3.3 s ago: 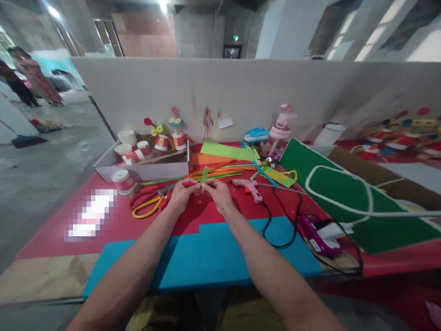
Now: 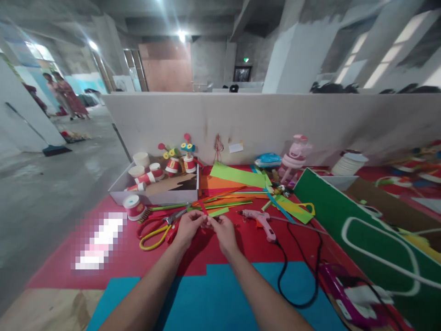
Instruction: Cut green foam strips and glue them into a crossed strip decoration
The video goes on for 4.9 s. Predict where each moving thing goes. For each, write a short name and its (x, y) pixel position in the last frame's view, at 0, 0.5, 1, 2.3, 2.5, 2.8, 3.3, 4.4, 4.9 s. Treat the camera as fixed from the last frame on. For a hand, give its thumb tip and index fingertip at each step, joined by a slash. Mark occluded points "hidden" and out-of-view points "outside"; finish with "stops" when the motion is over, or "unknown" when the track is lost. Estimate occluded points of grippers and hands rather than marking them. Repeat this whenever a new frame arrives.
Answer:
left hand: (208, 217)/(206, 219) (210, 217)/(209, 220) (215, 216)/(213, 219) (216, 219)/(214, 219) (216, 219)/(214, 219) (216, 219)/(215, 218) (216, 216)/(214, 217) (213, 216)/(210, 221) (213, 217)/(210, 220)

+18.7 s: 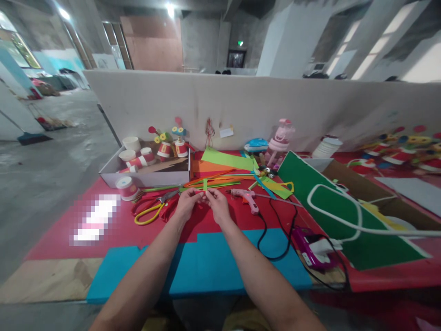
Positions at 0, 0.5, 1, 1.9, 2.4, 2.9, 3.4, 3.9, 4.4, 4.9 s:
right hand: (206, 191)/(206, 190) (204, 193)/(205, 194) (204, 194)/(205, 194) (205, 191)/(206, 193) (206, 191)/(207, 192) (204, 193)/(206, 193) (205, 193)/(207, 193) (206, 191)/(207, 193) (217, 186)/(217, 188) (205, 193)/(206, 193)

